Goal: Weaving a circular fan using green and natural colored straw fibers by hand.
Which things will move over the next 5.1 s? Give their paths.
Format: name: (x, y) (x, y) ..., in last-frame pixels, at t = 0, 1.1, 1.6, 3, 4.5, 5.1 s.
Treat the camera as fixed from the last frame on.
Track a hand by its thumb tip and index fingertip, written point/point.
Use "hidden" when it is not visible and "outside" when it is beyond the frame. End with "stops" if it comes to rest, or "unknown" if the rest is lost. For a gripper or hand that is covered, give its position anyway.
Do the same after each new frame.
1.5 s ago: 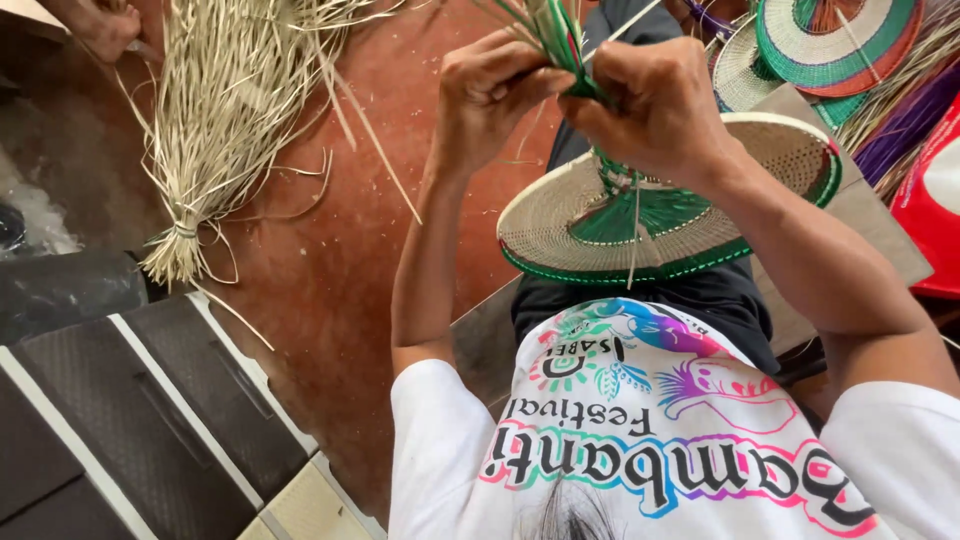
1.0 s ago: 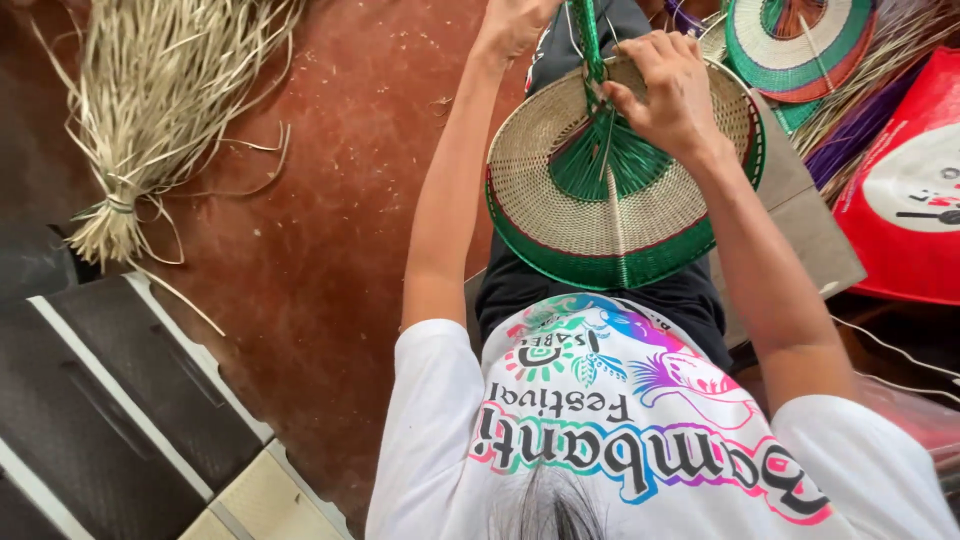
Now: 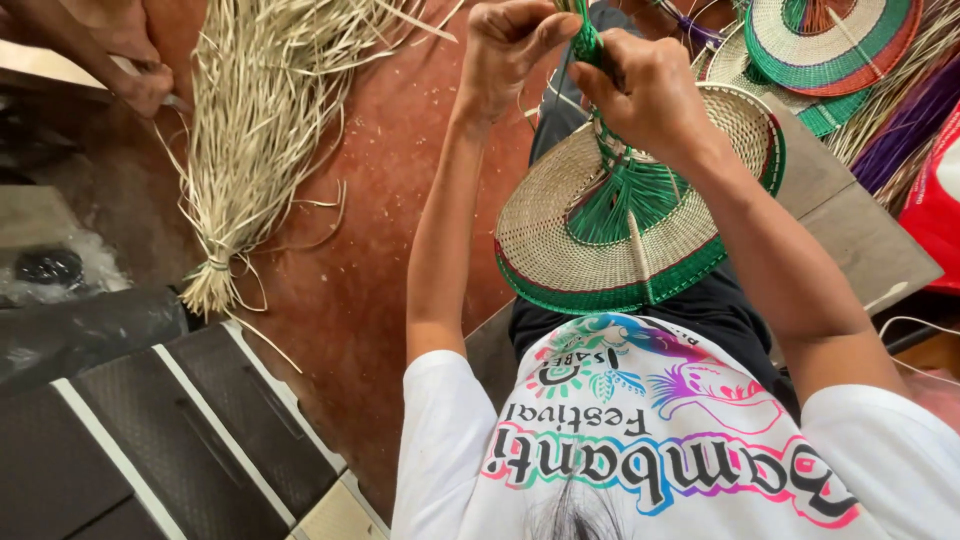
green and natural woven straw fan with unfinished handle: (626, 183) (631, 181) (628, 182) (640, 196) (602, 183) (596, 189)
left hand: (570, 26)/(568, 33) (569, 27)/(564, 49) (564, 25)/(539, 62) (587, 36)/(558, 73) (541, 65)/(533, 52) (531, 72)/(526, 73)
right hand: (579, 74)/(592, 57) (547, 95)/(555, 67) (589, 54)/(585, 50) (597, 138)/(584, 125) (571, 65)/(583, 63) (552, 66)/(551, 72)

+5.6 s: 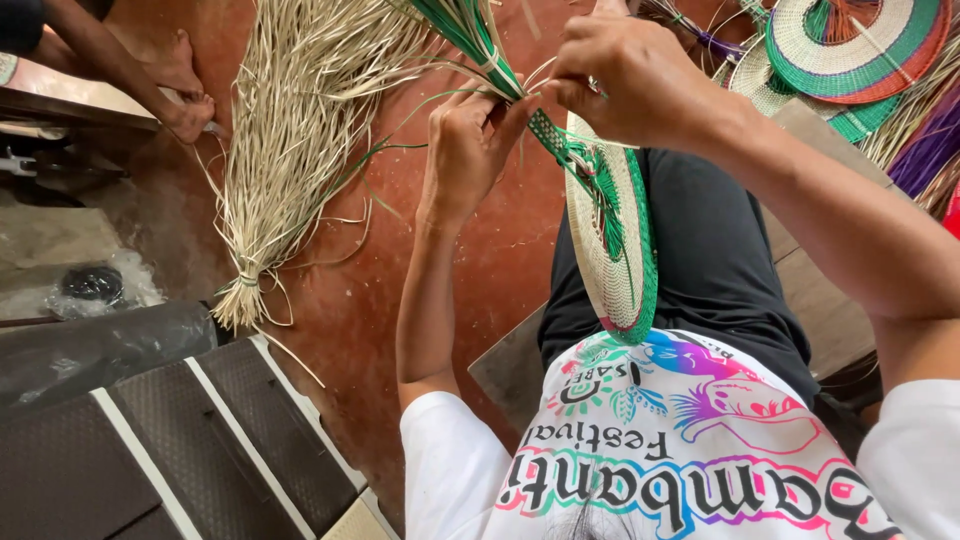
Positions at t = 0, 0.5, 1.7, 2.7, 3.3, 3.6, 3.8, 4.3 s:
green and natural woven straw fan with unfinished handle: (603, 201) (618, 229) (632, 225) (634, 227) (626, 243) (629, 228) (635, 229) (626, 221)
left hand: (543, 99)/(519, 111) (522, 137)/(538, 104) (570, 102)/(573, 99) (579, 106)/(579, 106) (573, 90)/(561, 100) (576, 97)/(563, 97) (581, 101)/(563, 109) (566, 77)/(542, 105)
right hand: (552, 96)/(562, 92) (559, 170)/(559, 149) (575, 59)/(580, 48) (591, 48)/(599, 57) (574, 210)/(583, 195) (605, 107)/(612, 108) (598, 77)/(579, 66) (582, 88)/(581, 81)

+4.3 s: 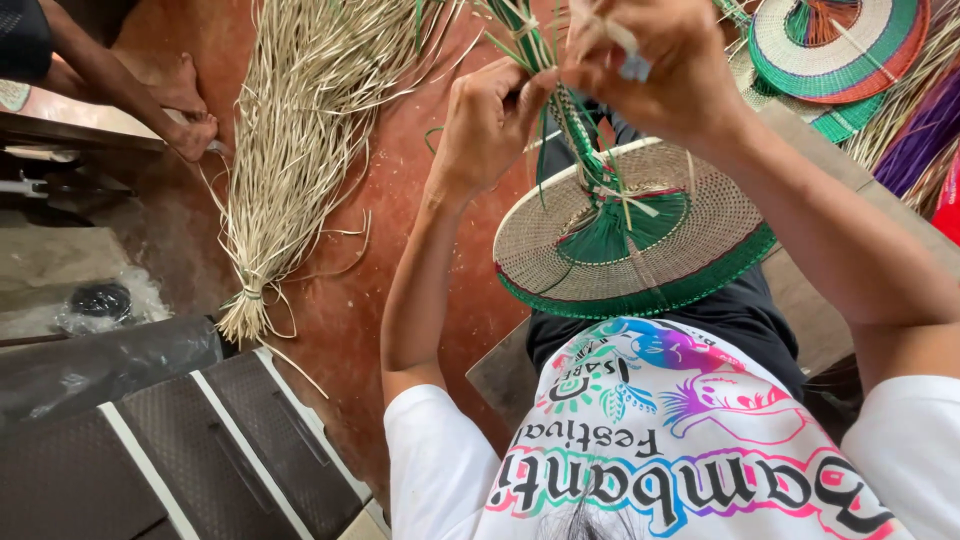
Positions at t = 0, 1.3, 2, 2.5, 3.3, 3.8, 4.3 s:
green and natural woven straw fan with unfinished handle: (615, 218) (633, 213) (604, 206) (583, 218) (618, 214) stops
left hand: (553, 77)/(531, 105) (529, 68)/(530, 74) (454, 110)/(377, 95) (491, 140)/(493, 102) (525, 94)/(525, 112) (527, 93)/(534, 74) (542, 116)/(541, 96)
right hand: (569, 87)/(568, 80) (545, 168)/(543, 155) (499, 83)/(472, 93) (509, 162)/(534, 146) (540, 143)/(544, 145) (552, 152)/(528, 148) (547, 96)/(526, 99)

